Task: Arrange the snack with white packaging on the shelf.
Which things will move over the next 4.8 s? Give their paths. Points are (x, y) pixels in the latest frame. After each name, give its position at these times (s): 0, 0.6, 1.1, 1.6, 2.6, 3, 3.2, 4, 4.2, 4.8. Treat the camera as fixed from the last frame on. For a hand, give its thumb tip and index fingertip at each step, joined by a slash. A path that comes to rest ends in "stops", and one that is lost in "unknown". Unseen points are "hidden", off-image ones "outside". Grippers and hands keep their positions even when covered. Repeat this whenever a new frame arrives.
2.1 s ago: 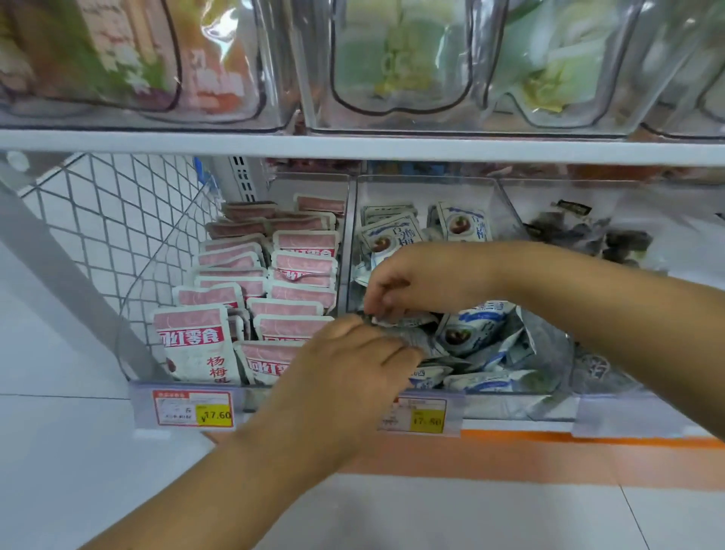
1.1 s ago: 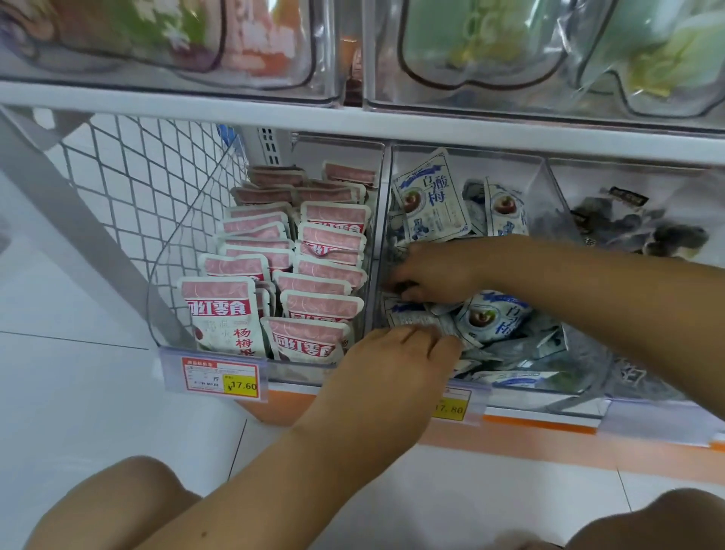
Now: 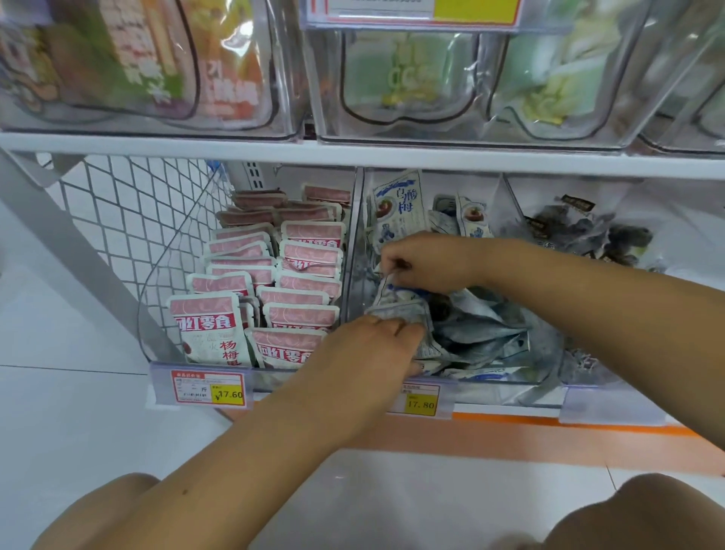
white and blue snack packet: (399, 306) (395, 302) (392, 291) hidden hidden hidden hidden hidden hidden hidden
white and blue snack packet: (398, 210) (392, 247) stops
white and blue snack packet: (476, 306) (476, 306) (462, 308) (483, 320) (487, 319) (482, 326) (462, 331) (467, 329) (478, 342) (478, 342)
white and blue snack packet: hidden hidden hidden hidden (461, 250) (461, 250) (461, 250) (503, 272) (507, 265) (485, 250)
left hand: (416, 367)/(416, 329) (397, 343)/(414, 308) (434, 336)/(438, 321) (422, 332)/(438, 299) (471, 342)/(476, 282) (490, 333)/(484, 317) (460, 321)/(443, 327) (468, 322)/(468, 316) (482, 312)/(456, 257) (469, 280)/(469, 241)
right hand: (393, 278)/(394, 278) (370, 291)/(373, 286) (475, 348)/(435, 297) (488, 297)/(489, 299) (493, 327)/(499, 309) (541, 289)/(528, 283) (507, 311)/(512, 295) (545, 248)/(539, 255) (561, 244)/(552, 249) (517, 265)/(524, 250)

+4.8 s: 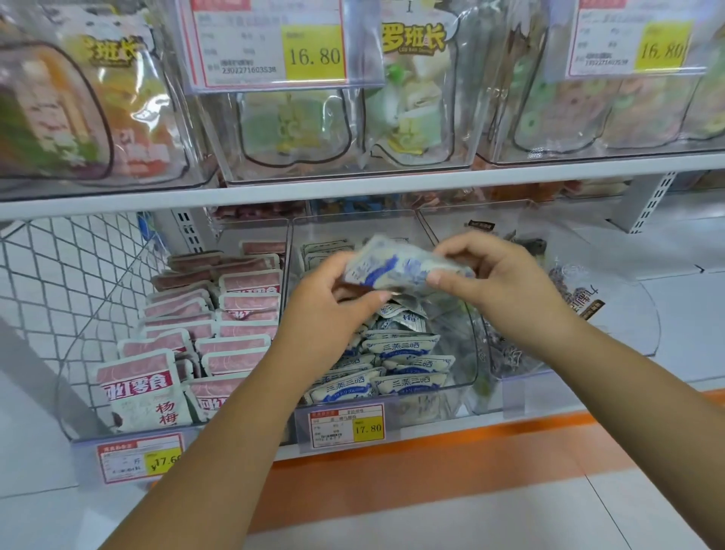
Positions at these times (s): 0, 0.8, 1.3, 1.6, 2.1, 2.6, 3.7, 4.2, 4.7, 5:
white and blue snack packet: (402, 268) (404, 311) (414, 299) (430, 263) (403, 323) hidden hidden hidden hidden hidden
white and blue snack packet: hidden hidden hidden hidden (395, 304) (418, 320) (435, 314) (439, 350) (440, 355) (417, 345)
white and blue snack packet: hidden hidden hidden hidden hidden hidden (392, 321) (400, 326) (405, 313) (398, 306)
left hand: (391, 295)/(384, 260) (392, 352)/(381, 326) (390, 352)/(382, 324) (377, 318)/(375, 320) (380, 310)/(384, 311) (398, 334)/(399, 331) (386, 362)/(389, 324) (386, 330)/(381, 314) (396, 317)/(384, 315) (389, 302)/(386, 305)
right hand: (428, 275)/(428, 260) (418, 315)/(397, 306) (425, 277)/(407, 267) (452, 244)/(442, 232) (406, 344)/(395, 284) (407, 297)/(421, 287) (439, 299)/(443, 297) (447, 344)/(469, 327) (447, 350)/(457, 328) (411, 326)/(406, 310)

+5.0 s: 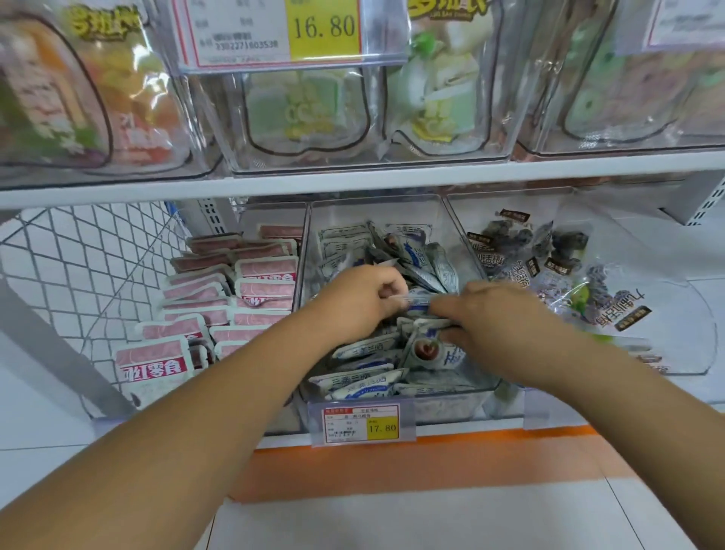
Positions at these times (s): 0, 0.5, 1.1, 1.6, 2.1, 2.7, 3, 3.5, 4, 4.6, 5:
white and blue snack packet: (350, 283) (350, 283) (350, 283) (350, 283) (329, 319) hidden hidden hidden hidden hidden hidden
white and blue snack packet: hidden hidden hidden hidden hidden (359, 300) (361, 306) (351, 293) (351, 294) (354, 274) (363, 293)
left hand: (408, 298)/(404, 300) (408, 334)/(399, 311) (392, 374)/(397, 330) (364, 355)/(397, 325) (322, 333)/(314, 271) (355, 360)/(351, 334) (354, 368)/(353, 341) (346, 356)/(386, 325) (367, 341)/(385, 313) (371, 298)/(357, 242) (358, 347)/(361, 320)
right hand: (429, 325)/(425, 307) (421, 344)/(421, 305) (423, 359)/(409, 304) (444, 364)/(425, 348) (356, 312)/(348, 284) (358, 331)/(350, 338) (373, 288)/(357, 289) (367, 281)/(363, 281) (364, 273)/(353, 278) (361, 236)/(337, 223) (371, 308)/(355, 298)

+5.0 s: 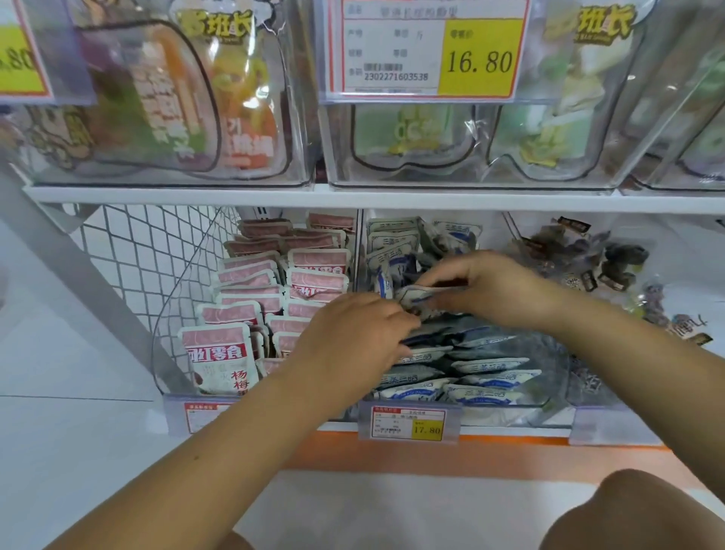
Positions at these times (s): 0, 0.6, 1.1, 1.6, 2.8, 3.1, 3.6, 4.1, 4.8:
white and blue snack packet: hidden hidden hidden hidden (459, 296) (437, 303) (417, 294) (400, 293) (402, 339)
left hand: (412, 350)/(415, 323) (416, 362)/(410, 304) (443, 352)/(437, 299) (430, 344)/(434, 314) (417, 343)/(429, 297) (416, 352)/(427, 294) (365, 345)/(416, 342) (394, 354)/(412, 328) (385, 334)/(379, 278)
right hand: (426, 312)/(410, 300) (430, 302)/(416, 307) (437, 327)/(416, 305) (433, 329)/(422, 300) (445, 278)/(441, 277) (454, 321)/(434, 291) (391, 294)/(387, 268) (398, 310)/(379, 285) (400, 321)/(381, 313)

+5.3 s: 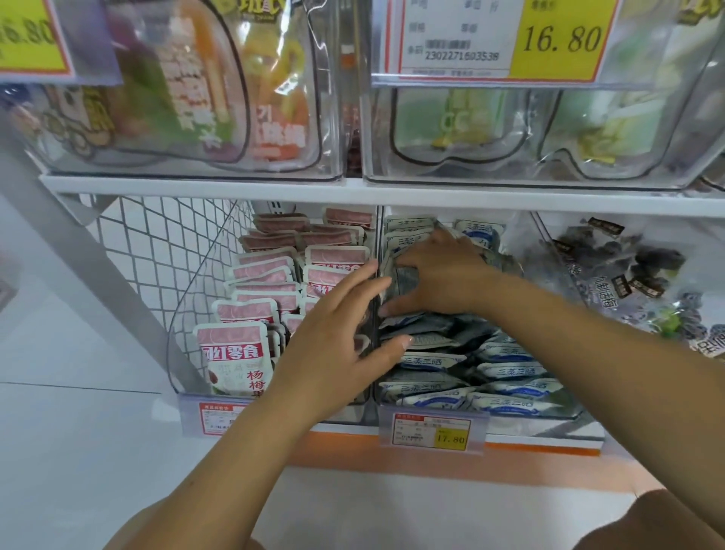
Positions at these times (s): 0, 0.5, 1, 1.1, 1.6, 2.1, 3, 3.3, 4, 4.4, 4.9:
white and blue snack packet: (400, 284) (425, 276) (440, 285) (456, 296) (451, 339) (413, 338) (422, 343) stops
white and blue snack packet: hidden hidden hidden hidden (429, 268) (429, 268) (439, 246) (453, 285) (448, 297) (485, 242) (416, 283)
left hand: (410, 337)/(396, 272) (414, 286)/(397, 216) (441, 300)/(426, 275) (447, 332)/(433, 278) (412, 308)/(415, 303) (430, 331)/(424, 305) (445, 302)/(445, 249) (411, 295)/(425, 259) (446, 328)/(435, 233) (418, 290)/(402, 227) (416, 333)/(418, 308)
right hand: (378, 317)/(393, 275) (441, 260)/(424, 231) (447, 294)/(441, 256) (463, 303)/(456, 264) (472, 350)/(473, 328) (433, 347)/(420, 336) (459, 248)/(464, 250) (472, 305)/(459, 281) (474, 324)/(469, 256) (484, 257)/(495, 233) (412, 283)/(398, 263)

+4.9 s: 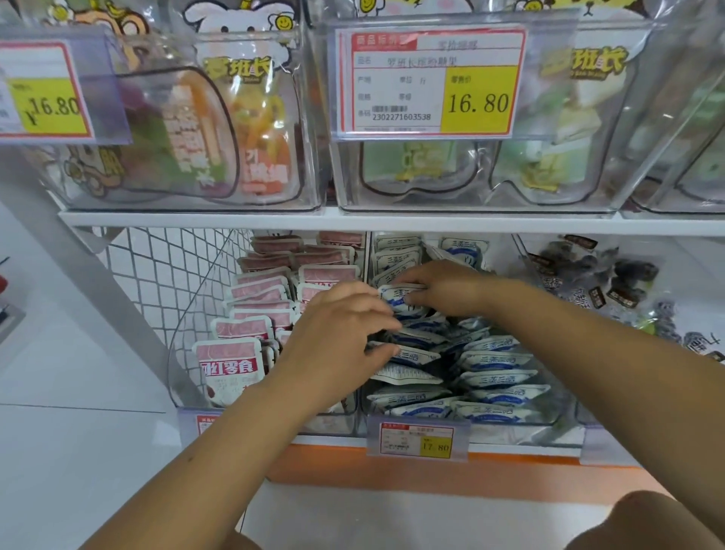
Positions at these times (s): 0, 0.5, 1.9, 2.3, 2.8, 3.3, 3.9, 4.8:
white and blue snack packet: (402, 298) (440, 302) (431, 324) (408, 307) hidden hidden hidden hidden
bunch of white and blue snack packets: (457, 254) hidden (461, 280) (462, 267) (463, 266) (466, 266) (474, 259) (466, 292)
white and blue snack packet: hidden hidden hidden hidden hidden (441, 295) (426, 274) (436, 253)
left hand: (400, 345)/(403, 322) (437, 326)/(418, 326) (448, 345)/(437, 314) (444, 283)/(427, 287) (429, 306)/(430, 293) (432, 294)/(434, 289) (412, 262)/(410, 248) (411, 218)/(407, 244)
right hand: (400, 298)/(387, 279) (450, 306)/(436, 294) (471, 270)/(453, 239) (481, 254)/(489, 262) (488, 254)/(504, 260) (496, 252)/(509, 257) (496, 265)/(497, 226) (477, 293)/(476, 292)

